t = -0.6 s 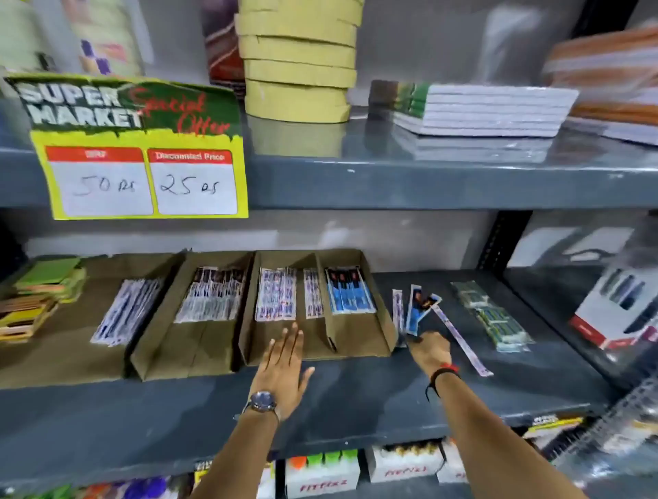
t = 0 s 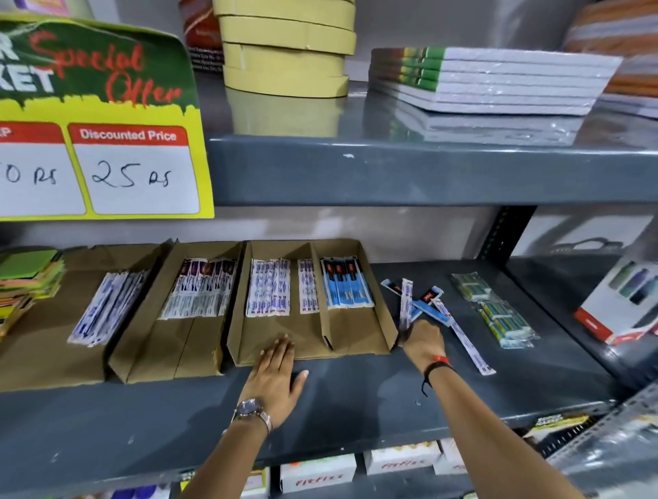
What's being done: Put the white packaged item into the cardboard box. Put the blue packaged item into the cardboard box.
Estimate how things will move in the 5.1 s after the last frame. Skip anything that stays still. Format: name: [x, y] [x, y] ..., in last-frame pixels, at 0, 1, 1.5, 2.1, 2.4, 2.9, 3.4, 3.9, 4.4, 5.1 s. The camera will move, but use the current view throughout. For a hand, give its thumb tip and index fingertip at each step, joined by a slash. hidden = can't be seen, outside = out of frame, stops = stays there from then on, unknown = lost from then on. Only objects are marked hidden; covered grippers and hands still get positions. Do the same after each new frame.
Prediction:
white packaged pen: [405, 307] [338, 299] [318, 266] [293, 281] stops
white packaged pen: [463, 337] [463, 337] [463, 337] [463, 337] [463, 337] [438, 303] [471, 298] [358, 301] [323, 263] [299, 278]
left hand: [302, 363]/[289, 332] [289, 295]/[292, 303] [299, 339]/[282, 332] [299, 357]/[281, 329] [297, 360]/[280, 333] [309, 354]/[293, 327] [310, 349]/[294, 320] [309, 290]/[311, 303] [300, 340]/[282, 323] [305, 357]/[286, 326]
right hand: [409, 335]/[412, 338] [380, 297]/[377, 296] [339, 278]/[333, 272] [305, 291]/[295, 292] [313, 291]/[298, 293] [437, 305]/[440, 301] [485, 329]/[490, 322] [381, 307]/[375, 297] [342, 280]/[331, 275] [302, 297]/[297, 295]

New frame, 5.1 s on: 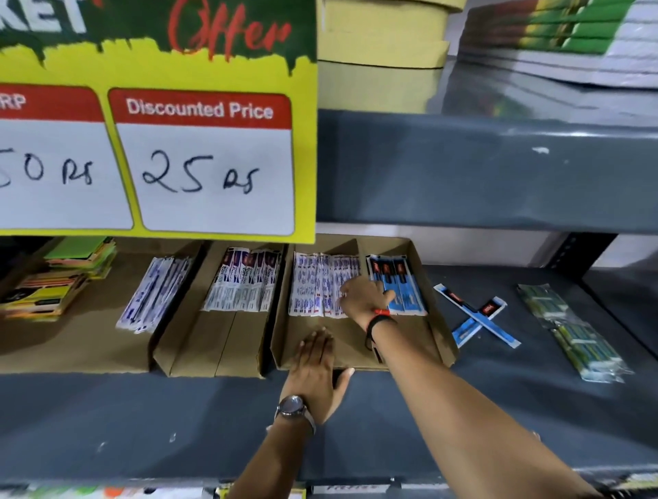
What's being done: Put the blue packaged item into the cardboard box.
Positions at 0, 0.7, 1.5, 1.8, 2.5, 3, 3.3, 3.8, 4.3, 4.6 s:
blue packaged pen: [477, 316] [473, 311] [440, 282] [413, 290] [396, 284] [397, 289] [397, 289] [397, 289] hidden hidden
blue packaged pen: [477, 322] [477, 322] [477, 322] [477, 322] [477, 322] [477, 322] [487, 317] [502, 334] [456, 299] [438, 284]
left hand: [350, 366]/[330, 329] [372, 365]/[353, 331] [365, 293]/[352, 277] [359, 281]/[365, 294] [364, 362]/[340, 327] [366, 362]/[342, 327] [365, 361]/[342, 329] [359, 347]/[333, 326] [384, 283]/[388, 294] [370, 279]/[375, 286]
right hand: [349, 299]/[342, 296] [490, 328]/[508, 325] [487, 296]/[481, 287] [459, 298]/[452, 291] [406, 300]/[403, 299] [437, 286]/[425, 286] [468, 337]/[488, 320] [518, 358]/[517, 354] [477, 300]/[468, 294] [475, 297]/[470, 291]

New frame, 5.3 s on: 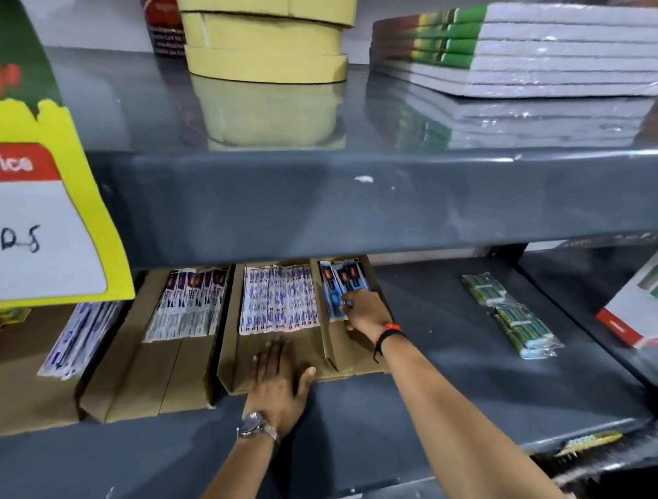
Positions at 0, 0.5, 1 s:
blue packaged pen: [340, 289] [355, 295] [350, 290]
left hand: [311, 371]/[285, 335] [355, 317]/[345, 285] [331, 308]/[332, 298]
right hand: [346, 307]/[341, 297] [366, 326]/[353, 306] [364, 309]/[353, 303]

